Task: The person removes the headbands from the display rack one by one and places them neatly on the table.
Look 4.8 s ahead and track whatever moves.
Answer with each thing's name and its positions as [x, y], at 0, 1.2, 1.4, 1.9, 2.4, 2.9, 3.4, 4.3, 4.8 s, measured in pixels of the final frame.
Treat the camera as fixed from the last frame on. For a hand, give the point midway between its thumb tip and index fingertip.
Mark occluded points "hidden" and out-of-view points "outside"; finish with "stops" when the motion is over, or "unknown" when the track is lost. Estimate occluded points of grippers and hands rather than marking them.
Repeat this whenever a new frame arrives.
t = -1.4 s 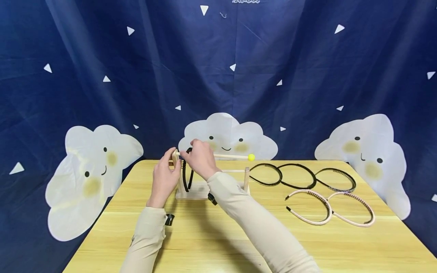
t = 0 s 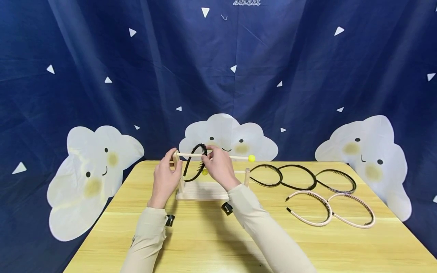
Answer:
black toothed headband: [196, 162] [222, 159] [228, 159] [246, 161] [257, 165] [266, 169] [267, 169] [275, 176] [271, 187]
right hand: [202, 151] [236, 153] [243, 154] [263, 158] [275, 163] [284, 168] [286, 169] [295, 178] [291, 191]

